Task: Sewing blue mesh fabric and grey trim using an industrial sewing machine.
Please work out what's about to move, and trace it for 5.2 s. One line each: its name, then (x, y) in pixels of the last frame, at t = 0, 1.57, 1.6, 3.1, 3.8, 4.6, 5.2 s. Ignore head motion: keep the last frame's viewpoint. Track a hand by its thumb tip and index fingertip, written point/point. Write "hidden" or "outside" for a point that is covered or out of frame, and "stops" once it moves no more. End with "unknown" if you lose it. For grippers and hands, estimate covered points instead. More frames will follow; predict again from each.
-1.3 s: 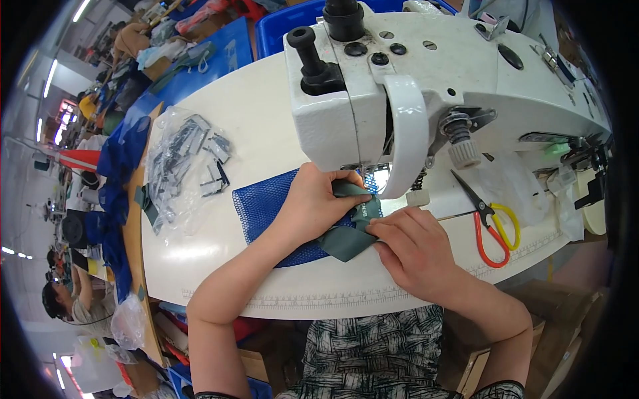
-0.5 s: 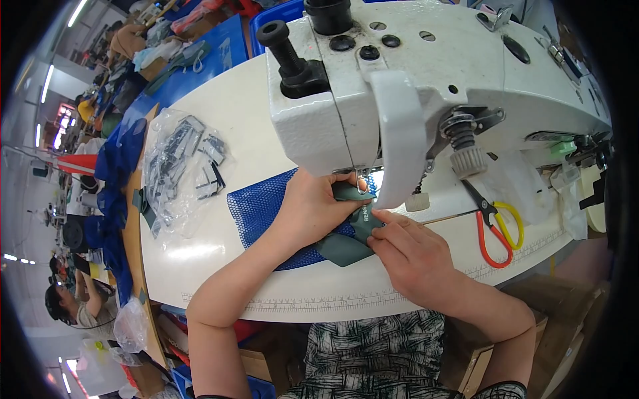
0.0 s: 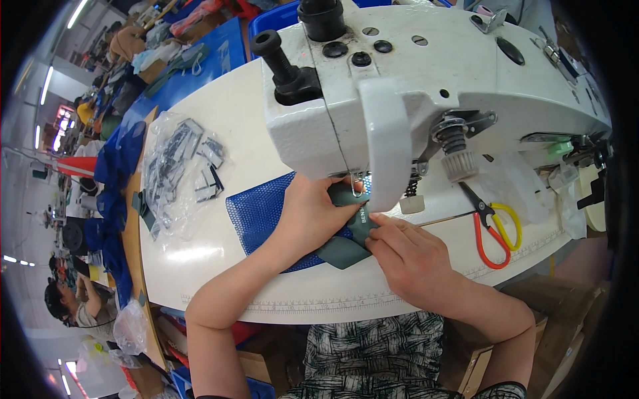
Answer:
blue mesh fabric: (274, 214) (266, 195) (267, 195) (249, 187) (264, 195) (297, 231) (312, 236)
grey-green fabric trim: (355, 227) (345, 209) (346, 209) (335, 186) (348, 200) (311, 187) (312, 183)
left hand: (362, 201)/(352, 187) (351, 187)/(350, 178) (351, 187)/(351, 178) (331, 184)/(332, 179) (349, 207)/(347, 200) (303, 182)/(303, 173) (311, 181)/(309, 171)
right hand: (379, 252)/(377, 242) (374, 239)/(366, 216) (375, 239)/(366, 216) (355, 209)/(369, 194) (366, 228)/(363, 197) (324, 241)/(323, 233) (341, 218)/(358, 216)

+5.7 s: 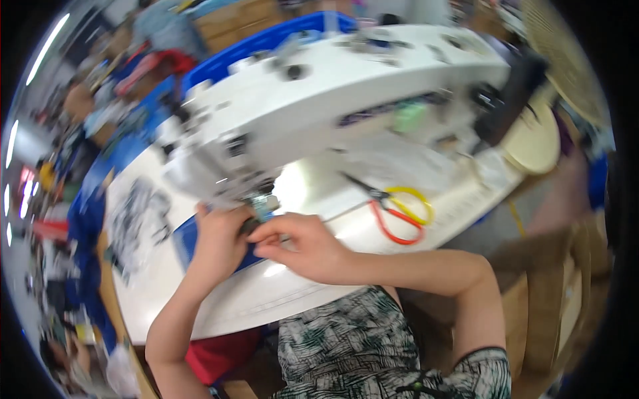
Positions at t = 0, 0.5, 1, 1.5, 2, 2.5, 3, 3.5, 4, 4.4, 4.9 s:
blue mesh fabric: (192, 239) (205, 248) (210, 248) (207, 237) (202, 228) (227, 229) (236, 243) (232, 241) (196, 243) (196, 248) (228, 253)
grey-green fabric trim: (250, 225) (261, 228) (267, 230) (262, 224) (261, 220) (234, 202) (270, 206) (276, 208) (251, 216) (244, 221) (249, 220)
left hand: (248, 228)/(251, 222) (257, 235)/(264, 225) (266, 242)/(271, 227) (259, 234)/(268, 220) (257, 230)/(263, 216) (218, 199)/(216, 203) (221, 222)/(216, 222) (207, 227)/(207, 218) (261, 232)/(252, 219) (252, 228)/(245, 222) (251, 225)/(241, 217)
right hand: (258, 254)/(256, 240) (281, 254)/(281, 245) (286, 256)/(279, 245) (287, 247)/(275, 236) (286, 245)/(271, 227) (285, 244)/(277, 230) (283, 236)/(284, 219) (282, 251)/(287, 238) (285, 258)/(280, 249) (285, 255)/(279, 247) (277, 257)/(279, 239)

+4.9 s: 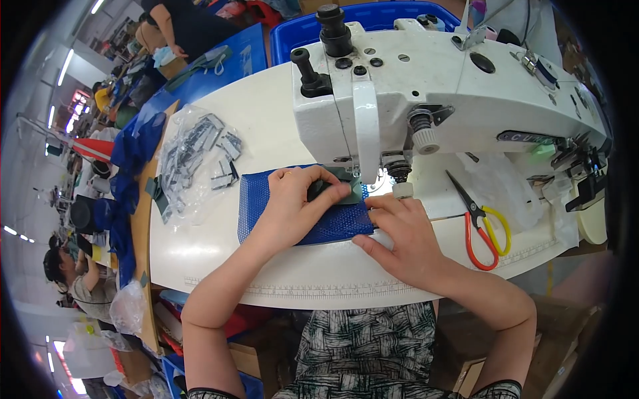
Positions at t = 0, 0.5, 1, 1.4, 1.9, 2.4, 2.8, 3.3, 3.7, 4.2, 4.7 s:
blue mesh fabric: (310, 219) (284, 206) (278, 211) (282, 212) (283, 202) (280, 199) (322, 221) (282, 206) (279, 204) (280, 207) (277, 210)
grey-green fabric trim: (344, 192) (352, 193) (353, 207) (357, 210) (358, 205) (360, 204) (387, 188) (370, 202) (351, 207) (349, 206) (361, 208)
left hand: (346, 198)/(335, 185) (348, 204)/(349, 190) (336, 218)/(351, 208) (340, 229)/(357, 215) (341, 213)/(358, 199) (347, 217)/(359, 189) (328, 189)/(322, 185) (376, 240)/(374, 194) (338, 216)/(349, 217) (352, 216)/(355, 212) (338, 211)/(357, 205)
right hand: (362, 241)/(371, 222) (370, 241)/(370, 226) (376, 248)/(371, 237) (376, 250)/(370, 236) (378, 239)/(373, 227) (377, 233)/(374, 218) (374, 227)/(374, 212) (369, 246)/(368, 236) (372, 249)/(364, 237) (371, 249)/(366, 235) (374, 246)/(369, 231)

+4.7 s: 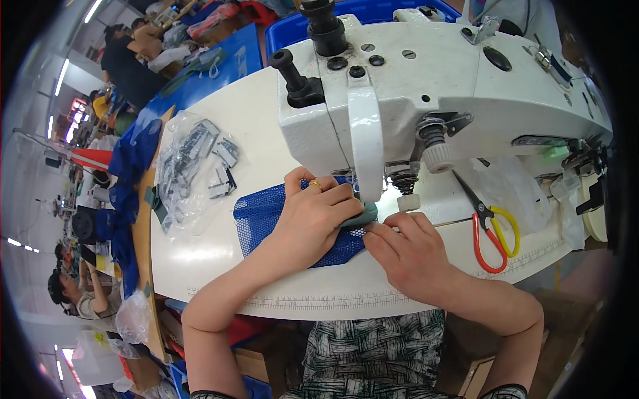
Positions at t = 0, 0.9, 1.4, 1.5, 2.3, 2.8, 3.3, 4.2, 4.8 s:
blue mesh fabric: (276, 219) (276, 211) (276, 205) (276, 205) (278, 208) (288, 206) (290, 199) (290, 202) (280, 204)
grey-green fabric trim: (363, 214) (362, 208) (360, 204) (360, 206) (344, 206) (368, 198) (363, 201) (355, 199) (345, 205)
left hand: (339, 218)/(359, 212) (339, 214)/(363, 207) (352, 214)/(352, 206) (358, 220)/(353, 210) (352, 204)/(352, 201) (357, 205)/(363, 197) (370, 218)/(365, 203) (363, 205)/(366, 196) (360, 210)/(355, 192)
right hand: (378, 254)/(372, 238) (379, 250)/(370, 233) (374, 248)/(366, 229) (376, 248)/(366, 232) (370, 249)/(367, 230) (377, 203)/(380, 199) (376, 202)/(383, 200) (378, 203)/(384, 200) (370, 204)/(370, 197)

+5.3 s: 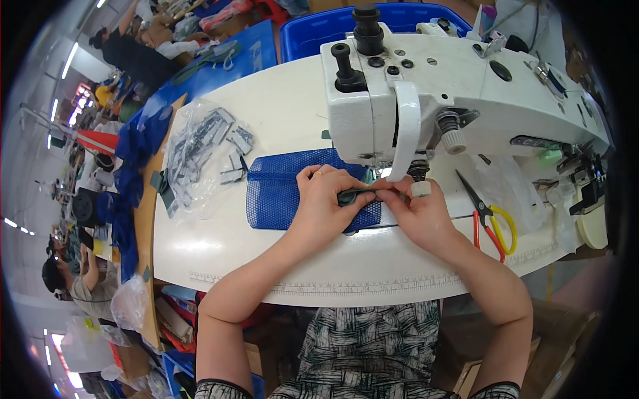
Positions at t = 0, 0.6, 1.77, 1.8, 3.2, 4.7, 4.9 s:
blue mesh fabric: (292, 192) (291, 192) (287, 192) (288, 192) (294, 191) (321, 197) (327, 186)
grey-green fabric trim: (353, 196) (362, 199) (363, 201) (363, 201) (371, 198) (354, 176) (368, 204)
left hand: (371, 202)/(364, 193) (361, 210)/(364, 202) (360, 213)/(363, 204) (360, 213)/(363, 204) (350, 219)/(372, 209) (342, 177)/(336, 163) (330, 210)/(334, 203)
right hand: (380, 195)/(385, 193) (377, 234)/(376, 222) (380, 238)/(379, 222) (380, 237)/(379, 222) (382, 238)/(381, 227) (387, 218)/(386, 196) (386, 219)/(387, 201)

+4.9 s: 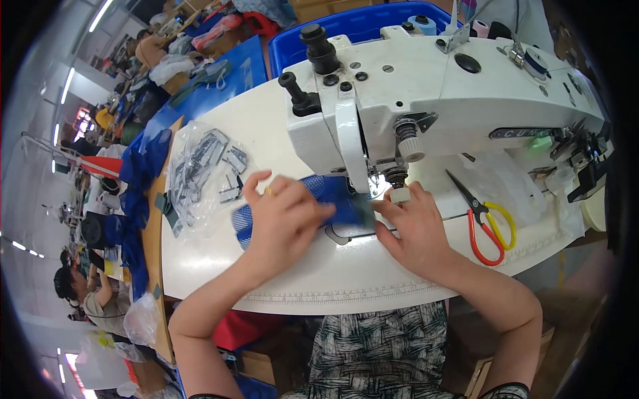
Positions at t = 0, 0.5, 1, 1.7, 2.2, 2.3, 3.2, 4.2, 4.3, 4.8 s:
blue mesh fabric: (319, 198) (279, 207) (281, 206) (285, 219) (286, 215) (285, 214) (288, 208) (290, 220) stops
left hand: (324, 221)/(327, 214) (365, 243)/(352, 219) (347, 221)/(339, 216) (355, 234)/(361, 224) (361, 224)/(364, 212) (362, 221)/(363, 208) (348, 257)/(354, 248) (363, 227)/(362, 224) (362, 223)/(360, 220) (361, 225)/(367, 211)
right hand: (381, 225)/(381, 207) (371, 249)/(373, 236) (361, 250)/(356, 229) (381, 248)/(374, 237) (383, 239)/(375, 224) (383, 236)/(375, 221) (382, 239)/(372, 224) (374, 253)/(372, 243) (373, 254)/(372, 243) (378, 253)/(373, 240)

